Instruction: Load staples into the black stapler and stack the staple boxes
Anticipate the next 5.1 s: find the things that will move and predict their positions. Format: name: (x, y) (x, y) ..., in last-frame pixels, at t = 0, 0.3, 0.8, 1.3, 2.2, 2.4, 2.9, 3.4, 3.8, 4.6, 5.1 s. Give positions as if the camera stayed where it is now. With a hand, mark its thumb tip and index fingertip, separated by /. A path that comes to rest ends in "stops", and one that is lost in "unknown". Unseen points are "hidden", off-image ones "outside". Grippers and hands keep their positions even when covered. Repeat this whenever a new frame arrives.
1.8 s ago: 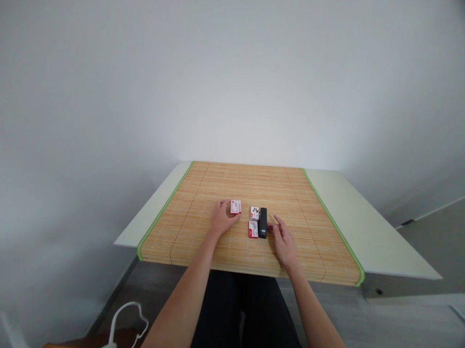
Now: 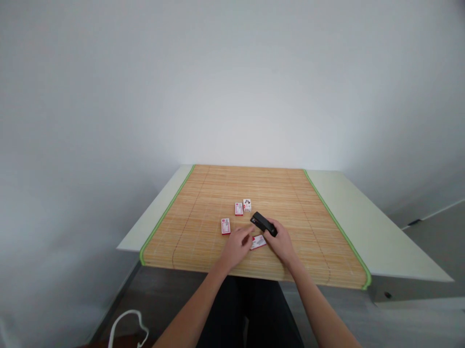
left hand: (251, 239)/(259, 229) (257, 243)/(257, 228) (260, 244)/(256, 227) (260, 244)/(255, 227) (251, 249)/(250, 239) (253, 250)/(251, 239) (255, 250)/(253, 239) (251, 250)/(249, 240) (249, 250)/(248, 240) (250, 243)/(251, 226) (249, 243)/(251, 227)
right hand: (267, 231)/(266, 219) (267, 229)/(260, 218) (260, 228)/(252, 220) (274, 216)/(270, 209) (280, 246)/(277, 242) (273, 251)/(269, 248) (270, 250)/(268, 246) (269, 249)/(266, 238) (278, 251)/(274, 241) (257, 225)/(255, 224) (256, 225)/(255, 224)

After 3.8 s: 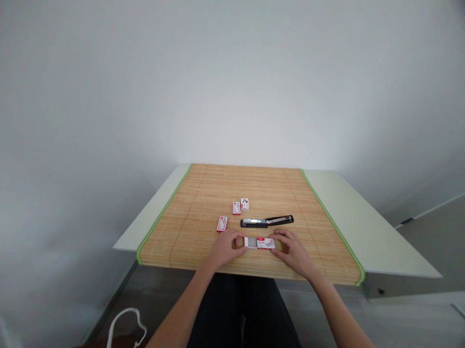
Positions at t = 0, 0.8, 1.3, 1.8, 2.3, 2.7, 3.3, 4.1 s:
red and white staple box: (262, 243) (258, 244) (258, 244) (258, 244) (251, 242) (250, 241) (262, 242) (254, 241)
left hand: (247, 249)/(245, 239) (247, 243)/(248, 226) (246, 242)/(248, 226) (247, 245)/(248, 226) (245, 249)/(248, 238) stops
right hand: (274, 250)/(271, 240) (254, 224)/(252, 224) (254, 224)/(252, 223) (249, 219)/(249, 219) (253, 243)/(251, 245) (251, 242)/(250, 245) (275, 250)/(271, 241) (289, 221)/(292, 210)

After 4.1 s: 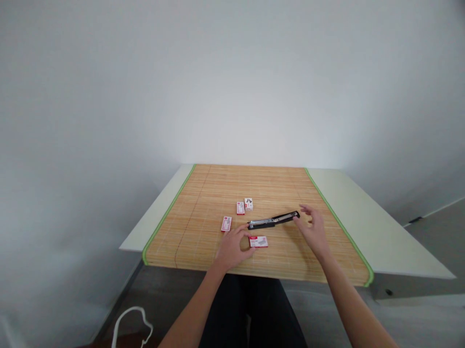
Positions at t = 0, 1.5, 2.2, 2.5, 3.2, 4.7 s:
black stapler: (273, 221) (270, 230) (270, 231) (270, 231) (268, 232) (216, 216)
red and white staple box: (259, 242) (247, 236) (247, 234) (247, 239) (230, 228) (208, 218)
red and white staple box: (226, 224) (226, 224) (226, 224) (226, 224) (207, 220) (193, 218)
red and white staple box: (240, 208) (240, 208) (240, 208) hidden hidden (200, 213)
white patterned staple box: (248, 203) (248, 203) (248, 203) (249, 202) (228, 210) (210, 205)
left hand: (254, 250)/(253, 238) (253, 245)/(246, 239) (254, 236)/(247, 212) (257, 220)/(255, 204) (235, 232)/(236, 215) (198, 216)/(198, 211)
right hand: (293, 220)/(297, 210) (269, 229)/(270, 222) (272, 228)/(272, 222) (272, 228)/(271, 222) (272, 228)/(270, 223) (216, 213)/(216, 211)

